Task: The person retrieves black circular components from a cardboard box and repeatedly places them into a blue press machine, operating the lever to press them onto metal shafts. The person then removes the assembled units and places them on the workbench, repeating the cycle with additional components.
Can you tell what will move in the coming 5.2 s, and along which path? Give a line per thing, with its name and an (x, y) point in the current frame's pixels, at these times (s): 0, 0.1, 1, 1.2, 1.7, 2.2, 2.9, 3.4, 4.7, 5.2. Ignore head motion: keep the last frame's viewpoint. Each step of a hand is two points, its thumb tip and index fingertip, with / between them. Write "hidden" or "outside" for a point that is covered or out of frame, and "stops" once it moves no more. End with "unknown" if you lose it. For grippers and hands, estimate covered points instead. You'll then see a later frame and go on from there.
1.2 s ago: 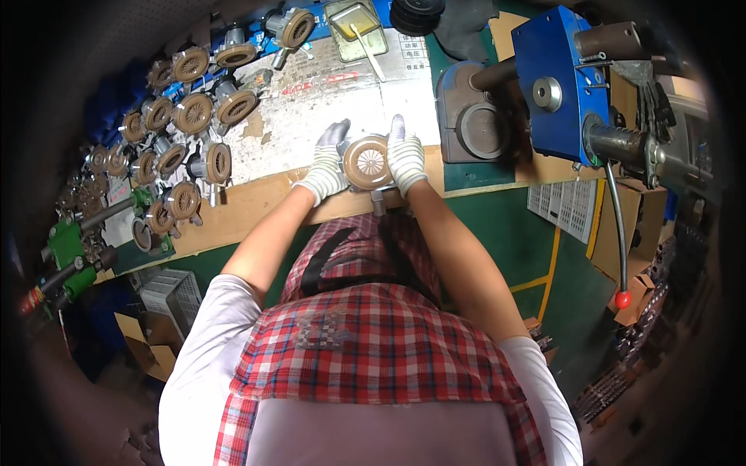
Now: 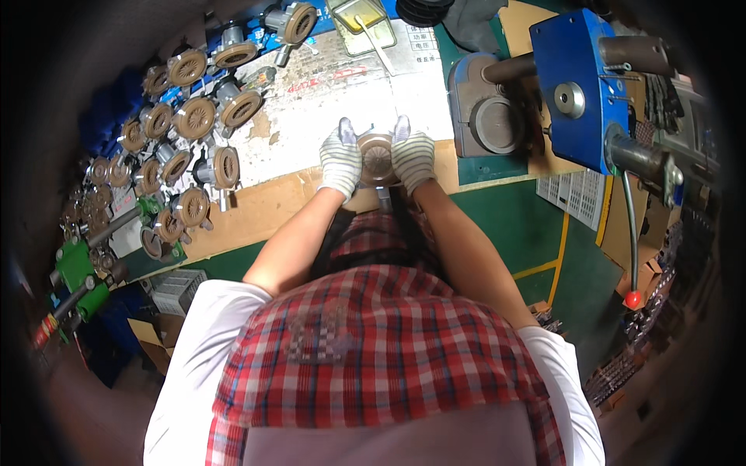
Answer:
metal burner assembly with brown ring and black base: (377, 160) (380, 155) (400, 130) (412, 149) (412, 177) (517, 203) (576, 148) stops
metal burner assembly with brown ring: (218, 169) (218, 169) (218, 169) (218, 169) (218, 169) (218, 169) (211, 176) (316, 154) (332, 133) (327, 132)
pale long-handled brush: (375, 45) (375, 45) (375, 45) (375, 45) (375, 45) (375, 45) (375, 45) (375, 45) (372, 81) (353, 79)
left hand: (347, 120)/(353, 137) (347, 118)/(350, 130) (386, 178)/(389, 166) (406, 190)/(405, 150) (401, 221)/(424, 156) (506, 213)/(505, 222) (229, 176)/(204, 178) (344, 187)/(338, 162) (354, 137)/(350, 138) (339, 128)/(351, 124)
right hand: (398, 121)/(399, 136) (398, 119)/(401, 131) (455, 224)/(475, 154) (439, 254)/(491, 167) (482, 229)/(517, 177) (556, 208)/(554, 195) (565, 170)/(565, 173) (391, 103)/(394, 93) (402, 86)/(386, 77) (385, 85)/(375, 75)

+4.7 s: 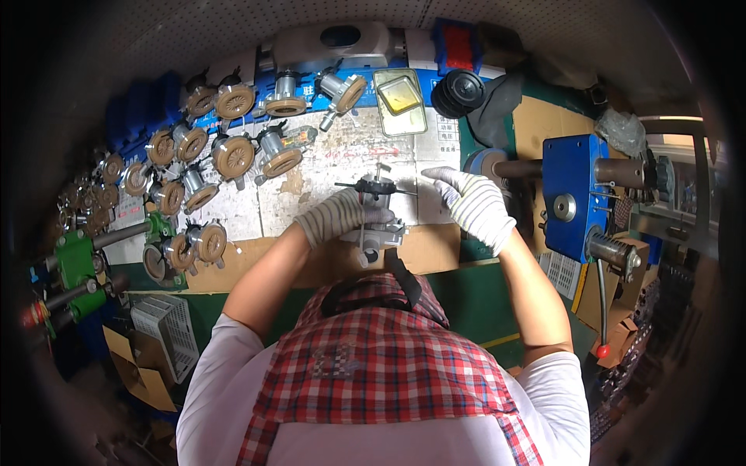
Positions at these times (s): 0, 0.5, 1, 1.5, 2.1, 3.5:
metal burner assembly with brown ring: (374, 212) (366, 207) (351, 205) (330, 215) (409, 218) (484, 224)
pale long-handled brush: (417, 175) (397, 166) (412, 116) (410, 131) stops
black round plastic base: (459, 91) (459, 91) (459, 91) (460, 90) (463, 238) (487, 200)
left hand: (391, 219)/(385, 217) (377, 206)/(384, 202) (354, 225)/(363, 211) (337, 208)/(341, 197) (427, 209)/(416, 177) (488, 224)/(487, 184)
right hand: (441, 183)/(427, 172) (423, 176)/(414, 165) (416, 129)/(428, 132) (448, 100)/(462, 91) (503, 217)/(485, 196) (503, 199)/(501, 188)

